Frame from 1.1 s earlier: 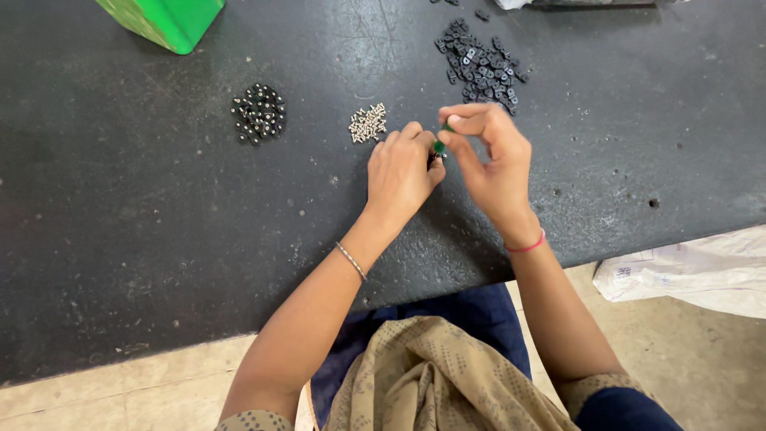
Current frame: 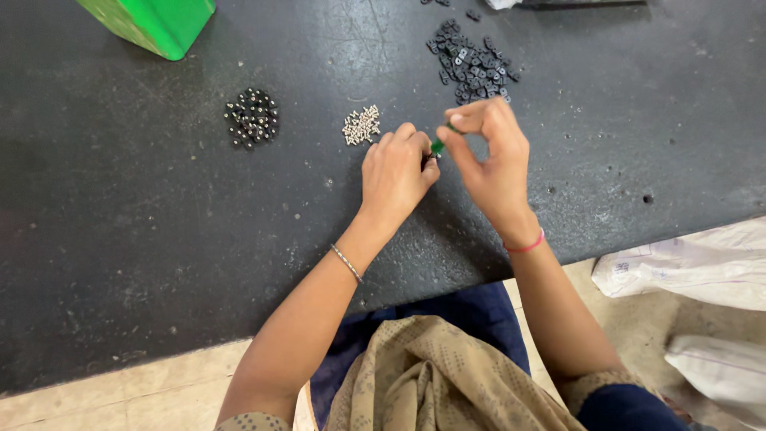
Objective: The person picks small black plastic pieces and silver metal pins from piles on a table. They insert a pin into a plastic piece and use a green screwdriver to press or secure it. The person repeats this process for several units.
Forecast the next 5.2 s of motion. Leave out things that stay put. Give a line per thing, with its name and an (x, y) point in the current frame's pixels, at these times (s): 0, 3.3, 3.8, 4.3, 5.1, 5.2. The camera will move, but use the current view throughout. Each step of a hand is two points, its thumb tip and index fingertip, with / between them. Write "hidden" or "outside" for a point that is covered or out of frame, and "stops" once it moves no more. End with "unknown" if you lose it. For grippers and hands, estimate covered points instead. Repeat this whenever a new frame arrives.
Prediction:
green screwdriver: (442, 140) (495, 167) (495, 167) (495, 167) (546, 97) (546, 98)
white woven sack: (694, 266) (649, 271) (643, 268) (700, 265) stops
right hand: (444, 129)/(460, 126) (562, 296)/(549, 277) (561, 306)/(562, 282) (728, 235)/(744, 228) (535, 85)/(550, 63) (528, 72)/(537, 53)

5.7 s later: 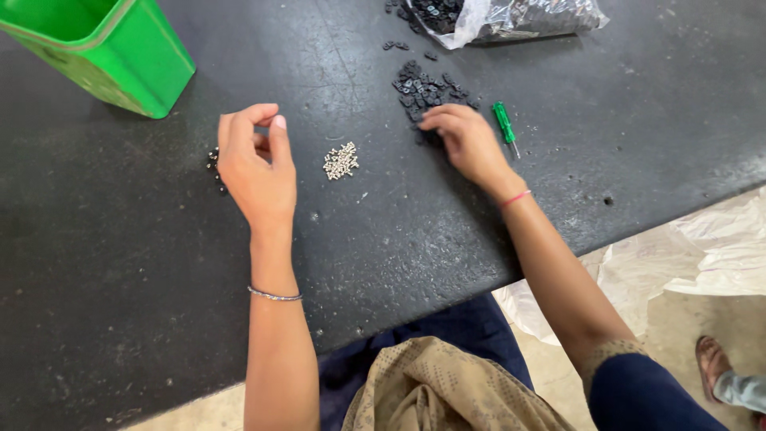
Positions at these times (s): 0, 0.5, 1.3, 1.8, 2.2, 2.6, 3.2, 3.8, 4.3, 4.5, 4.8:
small black plastic piece: hidden (437, 101) (361, 122) (353, 149) (317, 133) (265, 123) (303, 124) (308, 126) (309, 132) (338, 148) hidden
left hand: (278, 120)/(273, 112) (289, 119)/(284, 112) (315, 136)/(307, 119) (350, 157)/(348, 143) (316, 138)/(310, 129) (268, 132)/(261, 124) (303, 128)/(294, 117) (310, 133)/(302, 120) (313, 138)/(307, 128) (337, 153)/(332, 140) (378, 182)/(374, 170)
right hand: (443, 124)/(425, 117) (432, 97)/(438, 85) (366, 122)/(362, 110) (358, 152)/(360, 147) (348, 163)/(347, 141) (329, 180)/(313, 156) (347, 164)/(342, 160) (351, 160)/(341, 156) (360, 143)/(353, 138) (390, 128)/(386, 119) (411, 160)/(410, 152)

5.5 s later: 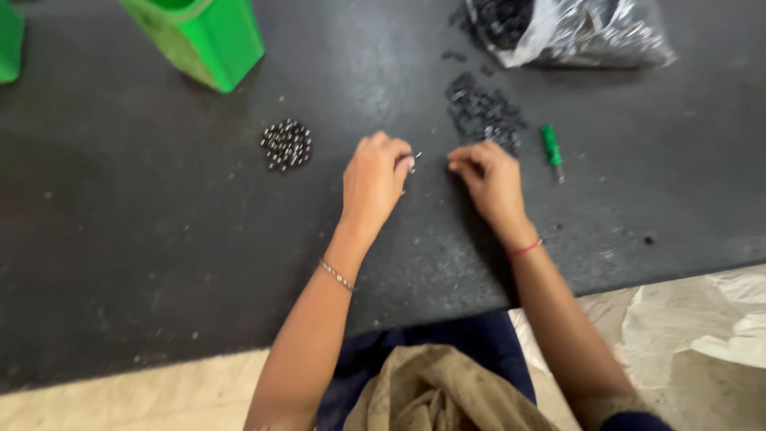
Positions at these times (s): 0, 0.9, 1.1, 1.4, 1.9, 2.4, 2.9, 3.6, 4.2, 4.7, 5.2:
small black plastic piece: hidden (359, 126) (360, 122) (356, 120) (356, 118) (349, 116) (346, 112) (313, 102) (334, 104) (409, 137) (442, 194)
silver metal pin: (451, 165) (490, 133) (456, 139) hidden hidden hidden hidden hidden hidden hidden hidden
left hand: (410, 162)/(405, 154) (361, 133)/(353, 123) (361, 130)/(353, 123) (357, 126)/(350, 118) (358, 121)/(350, 113) (349, 106)/(343, 103) (340, 100)/(336, 96) (314, 86)/(313, 84) (336, 89)/(335, 87) (407, 138)/(401, 129) (443, 203)/(440, 190)
right hand: (452, 166)/(453, 156) (492, 130)/(493, 128) (467, 141)/(465, 137) (447, 142)/(446, 138) (396, 144)/(393, 140) (362, 123)/(362, 118) (361, 129)/(359, 123) (409, 70)/(408, 62) (345, 134)/(342, 126) (456, 107)/(456, 100) (485, 189)/(485, 180)

